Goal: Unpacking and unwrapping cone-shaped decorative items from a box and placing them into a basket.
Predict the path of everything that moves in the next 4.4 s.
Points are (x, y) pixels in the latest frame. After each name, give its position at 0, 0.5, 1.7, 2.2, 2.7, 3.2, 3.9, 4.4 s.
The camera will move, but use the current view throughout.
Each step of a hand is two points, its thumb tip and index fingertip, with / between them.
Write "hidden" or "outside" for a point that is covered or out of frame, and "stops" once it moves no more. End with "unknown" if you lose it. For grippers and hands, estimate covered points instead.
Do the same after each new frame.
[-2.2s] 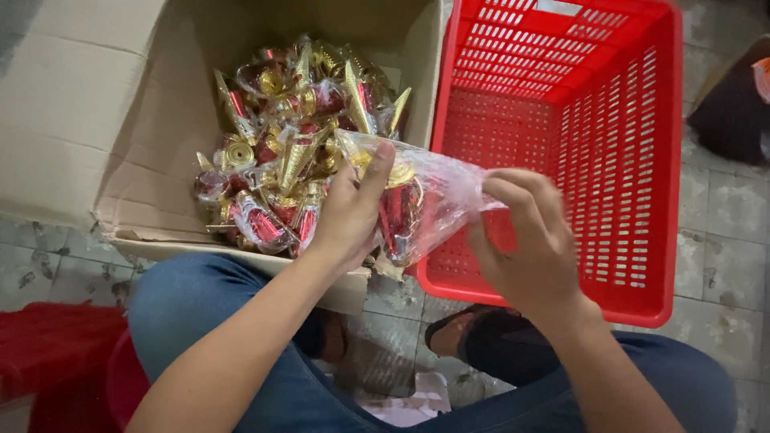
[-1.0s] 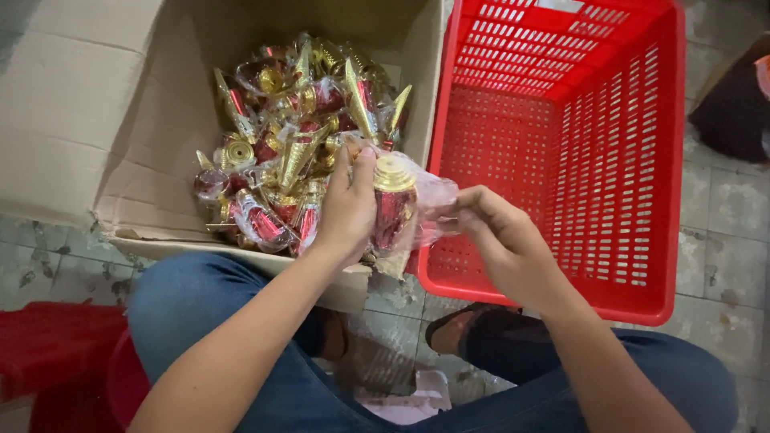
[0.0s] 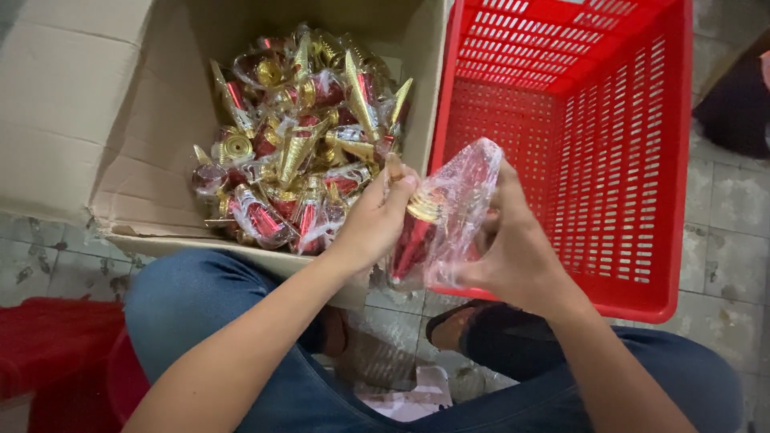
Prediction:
clear plastic bag: (451, 210) (453, 215) (480, 206) (478, 203) (488, 170) (499, 177) (489, 189) (502, 184)
gold wing-shaped trophy holder: (407, 192) (417, 193) (444, 187) (480, 188) (476, 179) (483, 175) (488, 177) (504, 169)
red cone with gold cap: (415, 235) (425, 233) (462, 211) (485, 211) (509, 187) (511, 187) (505, 197) (516, 196)
left hand: (407, 183)/(420, 183) (400, 153)/(436, 157) (411, 163)/(413, 169) (408, 164)/(398, 174) (448, 220)/(433, 176) (435, 212)/(430, 169) (441, 223)/(442, 204) (445, 222)/(457, 176)
right hand: (433, 270)/(475, 157) (423, 253)/(422, 223) (455, 237)/(456, 210) (463, 239)/(485, 196) (520, 200)/(535, 158) (530, 193)/(528, 168) (525, 232)/(521, 170) (498, 233)/(539, 177)

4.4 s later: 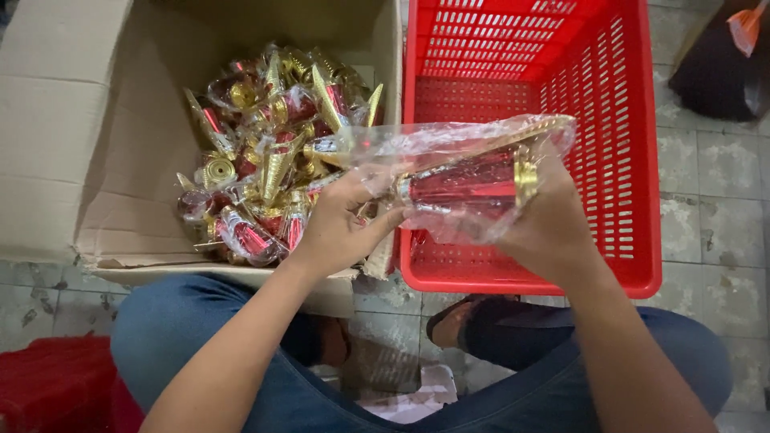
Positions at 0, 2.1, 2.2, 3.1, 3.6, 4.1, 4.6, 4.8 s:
clear plastic bag: (457, 171) (233, 354) hidden hidden hidden hidden hidden hidden
gold wing-shaped trophy holder: (457, 156) (491, 137) (540, 135) (463, 162) (457, 162) (498, 174) (488, 175) (488, 171)
red cone with gold cap: (472, 180) (516, 144) (566, 159) (536, 192) (537, 230) (503, 250) (486, 255) (481, 255)
silver decorative insert: (411, 195) (479, 149) (496, 162) (437, 214) (432, 206) (447, 223) stops
left hand: (408, 214)/(414, 168) (243, 366)/(235, 359) (209, 364)/(207, 354) (435, 238)/(434, 180) (434, 234)/(431, 172) (444, 244)/(453, 170) (435, 242)/(450, 168) (444, 249)/(451, 167)
right hand: (461, 219)/(492, 160) (519, 162)/(545, 120) (533, 167)/(567, 126) (507, 210)/(546, 151) (507, 225)/(506, 175) (464, 238)/(462, 223) (457, 231)/(463, 217) (462, 229)/(462, 218)

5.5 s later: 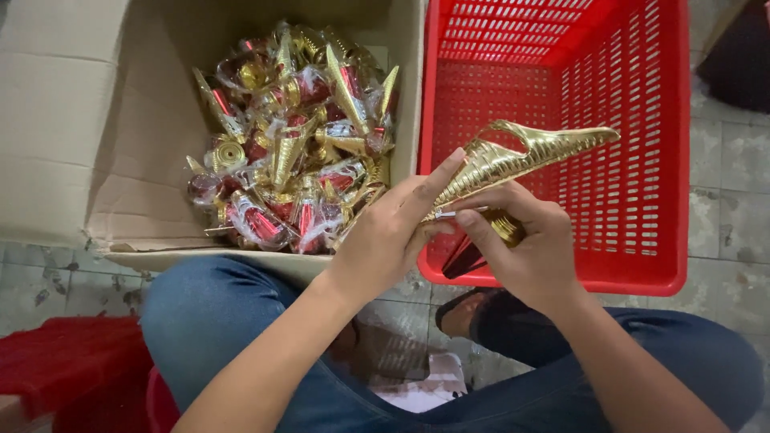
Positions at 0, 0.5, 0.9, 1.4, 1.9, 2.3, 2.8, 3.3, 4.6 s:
gold wing-shaped trophy holder: (499, 159) (460, 163) (460, 163) (473, 177) (478, 180) (486, 176) (488, 183) (505, 174) (420, 241)
red cone with gold cap: (479, 244) (494, 258) (501, 244) (504, 257) (504, 259) (500, 242) (503, 248) hidden (490, 301)
silver decorative insert: (443, 214) (448, 194) (450, 198) (453, 205) (453, 207) (454, 209) (449, 221) (460, 219) (427, 241)
left hand: (442, 226)/(458, 158) (442, 212)/(442, 165) (429, 186)/(444, 173) (428, 189)/(452, 181) (425, 184)/(455, 186) (455, 235)/(459, 176) (455, 257)/(462, 181) (458, 250)/(468, 177) (389, 171)/(421, 204)
right hand: (460, 222)/(462, 211) (465, 219)/(455, 201) (464, 225)/(460, 210) (468, 230)/(456, 225) (464, 230)/(457, 232) (468, 233)/(470, 241) (476, 241)/(476, 242) (490, 233)/(492, 236) (449, 247)/(441, 258)

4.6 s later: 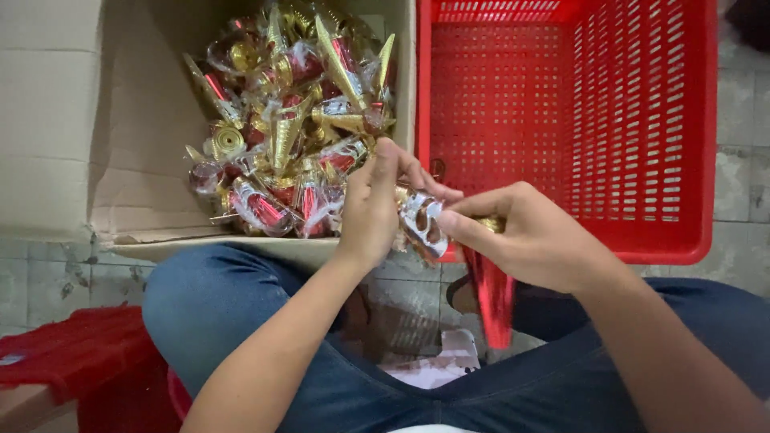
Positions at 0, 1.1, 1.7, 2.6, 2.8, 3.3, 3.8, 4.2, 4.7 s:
gold wing-shaped trophy holder: (415, 223) (460, 277) (442, 290) (446, 282) (447, 283) (448, 283) (442, 283) (443, 285) (439, 276)
red cone with gold cap: (491, 283) hidden (513, 292) (500, 215) (502, 213) (501, 213) (490, 216) stops
silver decorative insert: (422, 223) (454, 232) (466, 230) (442, 242) (443, 243) (445, 244) (436, 250) stops
left hand: (376, 150)/(415, 184) (410, 175)/(432, 205) (396, 156)/(405, 188) (383, 162)/(421, 203) (384, 165)/(423, 203) (389, 170)/(420, 209) (393, 171)/(419, 213) (391, 176)/(419, 217) (388, 185)/(415, 214)
right hand: (446, 228)/(440, 239) (453, 237)/(452, 215) (485, 239)/(466, 230) (467, 229)/(456, 228) (468, 228)/(460, 228) (471, 230)/(459, 224) (456, 224)/(454, 222) (454, 232)/(445, 223) (451, 233)/(444, 223)

